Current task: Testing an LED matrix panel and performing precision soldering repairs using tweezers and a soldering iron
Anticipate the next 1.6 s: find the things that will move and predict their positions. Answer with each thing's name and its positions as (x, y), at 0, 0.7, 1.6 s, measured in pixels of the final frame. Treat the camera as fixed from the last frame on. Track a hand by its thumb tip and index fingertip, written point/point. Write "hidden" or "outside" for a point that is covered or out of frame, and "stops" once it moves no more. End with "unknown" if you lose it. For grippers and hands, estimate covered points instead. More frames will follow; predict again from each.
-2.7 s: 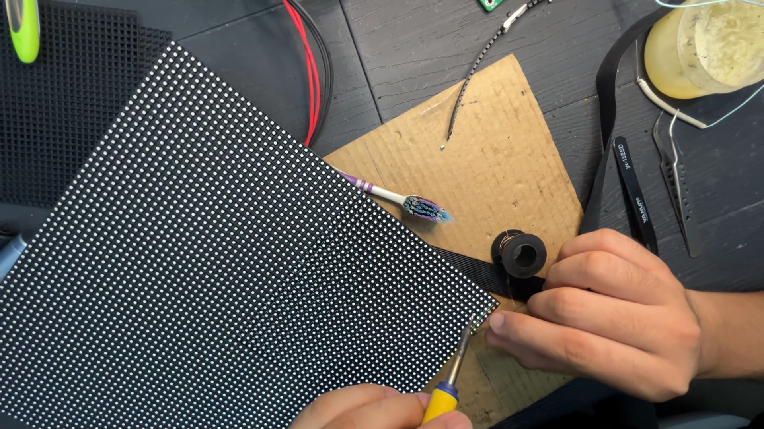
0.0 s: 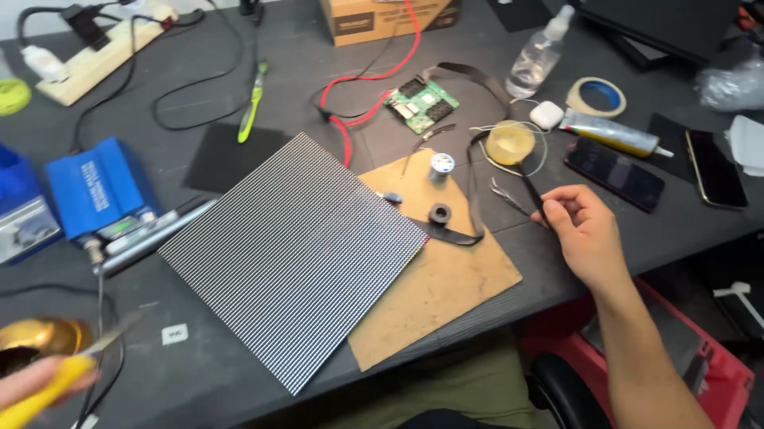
yellow and blue soldering iron: (42, 396) (360, 202) (390, 243)
long black tweezers: (537, 203) (480, 234) (467, 231)
left hand: (5, 409)/(58, 362) (363, 202)/(367, 200) (384, 249)/(396, 248)
right hand: (548, 202)/(545, 201) (470, 235)/(469, 226) (440, 231)/(447, 222)

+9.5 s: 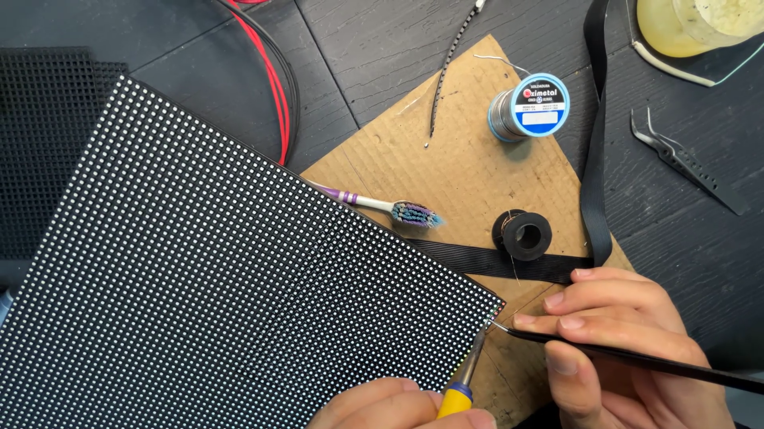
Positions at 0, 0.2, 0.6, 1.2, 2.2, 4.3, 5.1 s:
yellow and blue soldering iron: (455, 404) (454, 405) (454, 405) (454, 405) (452, 403) hidden outside
long black tweezers: (639, 357) (638, 359) (637, 358) (635, 357) (632, 356) (635, 359) outside
right hand: (557, 343)/(571, 325) (558, 344)/(571, 326) (559, 342)/(570, 328) (555, 344)/(568, 326) (555, 341)/(569, 325) (559, 347)/(567, 328) outside

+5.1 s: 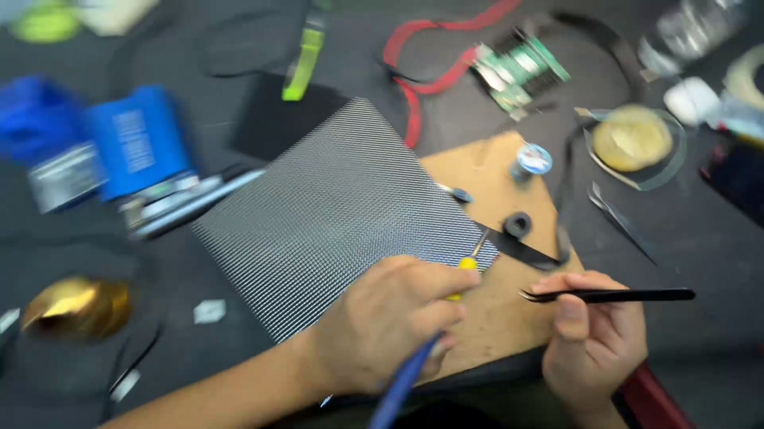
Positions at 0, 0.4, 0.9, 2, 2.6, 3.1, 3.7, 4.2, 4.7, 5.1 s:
yellow and blue soldering iron: (444, 310) outside outside outside (18, 176) hidden hidden hidden hidden hidden
long black tweezers: (609, 296) (590, 327) (604, 320) hidden (665, 332) outside (443, 194) (450, 210) (452, 199) (457, 198)
perforated tweezers with curved silver tips: (620, 223) (620, 223) (620, 223) (620, 223) (620, 223) (620, 223) (595, 232) (571, 240) (540, 258) (539, 265)
left hand: (446, 333)/(453, 311) outside outside outside outside outside (470, 216)/(472, 213) (466, 226)/(476, 218) (465, 213)/(476, 214) (471, 217)/(474, 201)
right hand: (570, 295)/(573, 281) (556, 343)/(543, 319) (570, 332)/(557, 315) unknown

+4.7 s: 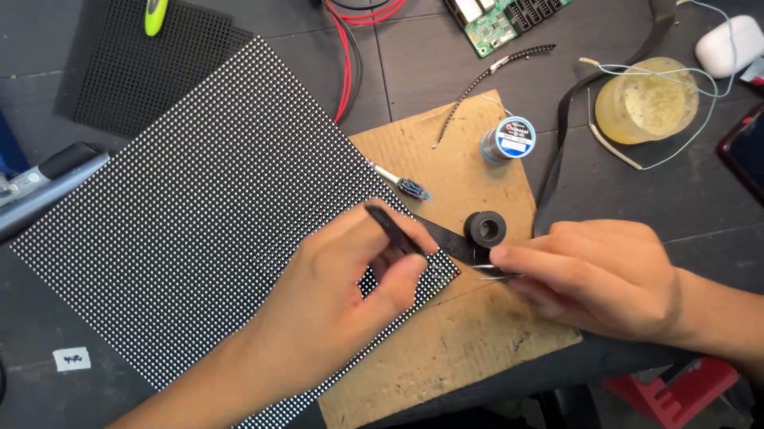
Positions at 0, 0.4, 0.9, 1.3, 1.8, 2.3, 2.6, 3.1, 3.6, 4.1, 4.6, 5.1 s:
long black tweezers: (398, 234) (405, 229) (414, 241) (416, 242) (418, 243) (420, 244) (419, 243) (420, 243) (420, 241) (423, 243) stops
left hand: (417, 261)/(434, 255) (426, 260)/(431, 235) (433, 260)/(432, 240) (431, 256)/(435, 239) (431, 254)/(436, 237) (434, 254)/(438, 237) (434, 251)/(437, 236) (436, 254)/(439, 237) (435, 248)/(441, 235) (439, 250)/(445, 236) (439, 253)/(446, 238) (448, 256)/(455, 238)
right hand: (520, 277)/(504, 247) (513, 279)/(498, 261) (510, 264)/(504, 253) (509, 256)/(500, 251) (510, 257)/(502, 250) (511, 259)/(505, 252) (507, 264)/(505, 254) (510, 261)/(505, 250) (506, 260)/(506, 250) (509, 259)/(508, 251) (513, 264)/(508, 252) (522, 266)/(519, 251)

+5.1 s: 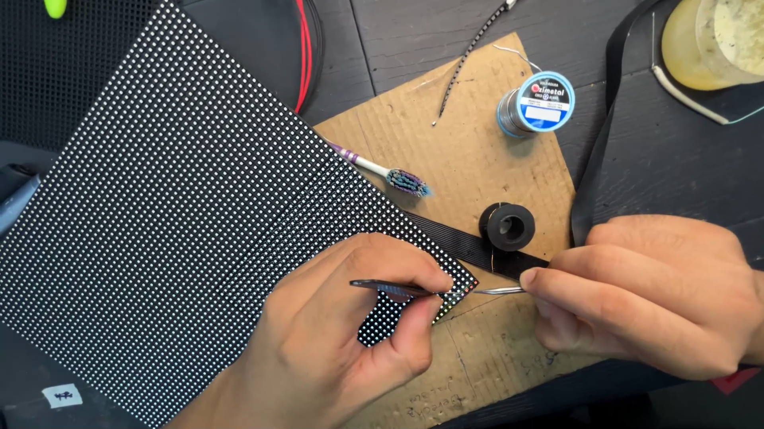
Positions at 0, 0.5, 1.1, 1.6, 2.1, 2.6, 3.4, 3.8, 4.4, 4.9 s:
left hand: (431, 294)/(436, 276) (435, 293)/(441, 275) (430, 290)/(435, 276) (427, 290)/(433, 277) (424, 289)/(430, 276) (414, 292)/(420, 282) (417, 292)/(417, 284) (422, 292)/(423, 282) (430, 291)/(432, 280) (427, 293)/(433, 282)
right hand: (538, 295)/(534, 272) (539, 291)/(526, 268) (534, 292)/(520, 268) (536, 306)/(521, 271) (535, 316)/(524, 281) (545, 302)/(529, 264) (539, 314)/(519, 267) (530, 310)/(514, 277) (529, 309)/(521, 283) (532, 302)/(523, 279)

